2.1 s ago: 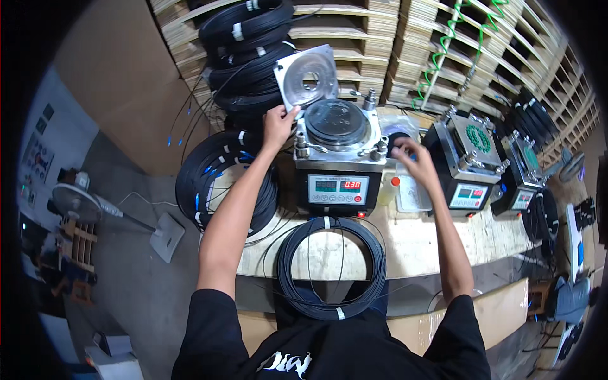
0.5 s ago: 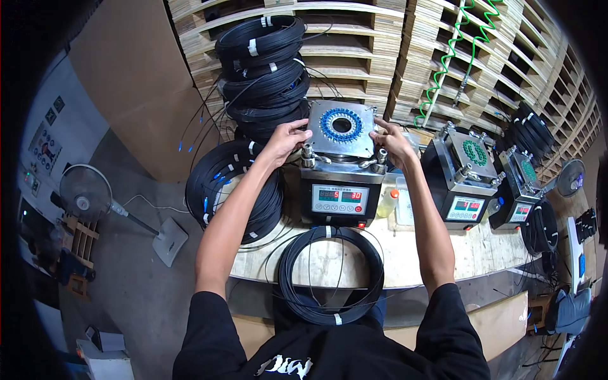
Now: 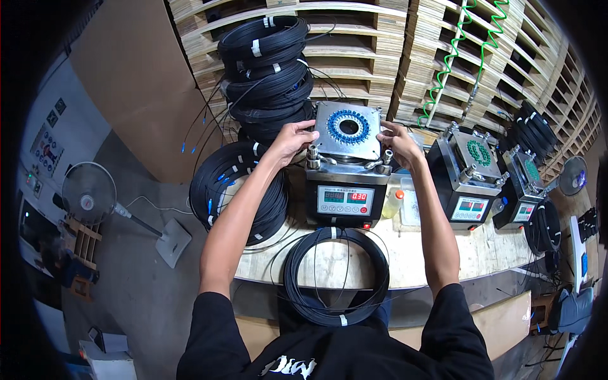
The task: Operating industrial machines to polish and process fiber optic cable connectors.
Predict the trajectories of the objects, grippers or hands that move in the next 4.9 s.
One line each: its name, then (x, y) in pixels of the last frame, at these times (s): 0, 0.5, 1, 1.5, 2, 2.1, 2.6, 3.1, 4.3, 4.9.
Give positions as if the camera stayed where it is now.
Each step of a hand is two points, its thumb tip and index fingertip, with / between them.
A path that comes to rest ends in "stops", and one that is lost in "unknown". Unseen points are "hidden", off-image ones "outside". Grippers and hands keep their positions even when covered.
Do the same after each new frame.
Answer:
black cable coil with blue connectors: (336, 275) (336, 275) (336, 275) (336, 275) (337, 276) (337, 277) (335, 282) (336, 284) (356, 277) (350, 275)
left hand: (318, 135)/(316, 123) (317, 136)/(316, 126) (318, 141)/(313, 125) (312, 144)/(308, 131) (323, 234)/(321, 227) (322, 235)/(322, 228) (307, 238)/(309, 233) (341, 235)/(346, 233) (354, 238)/(357, 248) (360, 248)/(362, 259)
right hand: (375, 135)/(376, 123) (377, 132)/(377, 122) (375, 138)/(376, 128) (382, 141)/(383, 132) (343, 237)/(345, 227) (343, 239)/(345, 229) (354, 240)/(352, 234) (352, 243)/(353, 237) (411, 216)/(409, 208) (415, 201)/(418, 198)

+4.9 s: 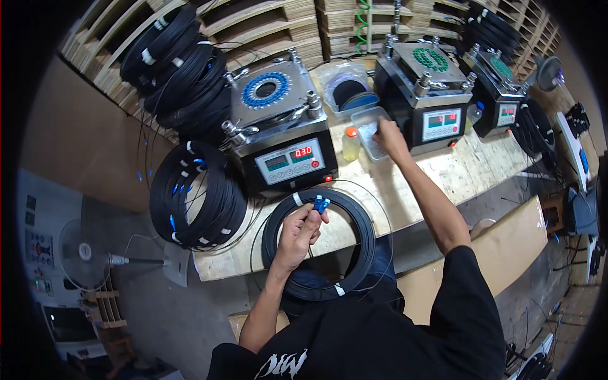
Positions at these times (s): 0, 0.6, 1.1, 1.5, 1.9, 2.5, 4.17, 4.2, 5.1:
left hand: (317, 212)/(328, 221) (323, 218)/(330, 227) (325, 221)/(330, 224) (326, 221)/(330, 223) (328, 221)/(330, 223) (333, 234)/(339, 234) (336, 227)/(338, 222) (335, 227)/(338, 222) (332, 228)/(335, 233)
right hand: (380, 132)/(382, 129) (352, 197)/(346, 189) (348, 209)/(341, 199) (347, 211)/(341, 199) (349, 212)/(345, 202) (371, 142)/(367, 136) (353, 207)/(350, 200) (353, 207)/(350, 200) (349, 214)/(345, 205)

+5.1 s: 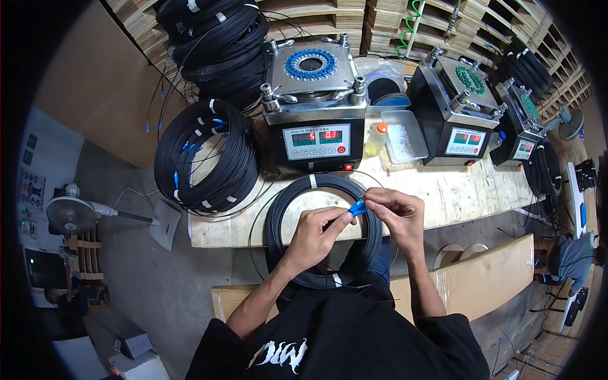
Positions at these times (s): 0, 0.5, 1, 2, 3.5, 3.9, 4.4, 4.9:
black cable coil with blue connectors: (323, 231) (323, 233) (324, 233) (325, 228) (310, 239) (225, 203) (201, 144) (207, 141)
left hand: (352, 216)/(351, 222) (337, 204)/(345, 212) (291, 199)/(303, 197) (267, 196)/(266, 194) (271, 219)/(272, 224) (168, 188)/(173, 205) (158, 128)/(166, 141) (168, 130)/(162, 131)
right hand: (370, 205)/(367, 196) (356, 198)/(353, 183) (344, 240)/(339, 226) (391, 192)/(385, 174) (337, 192)/(343, 200) (233, 127)/(258, 138) (202, 86)/(230, 90) (206, 87)/(235, 86)

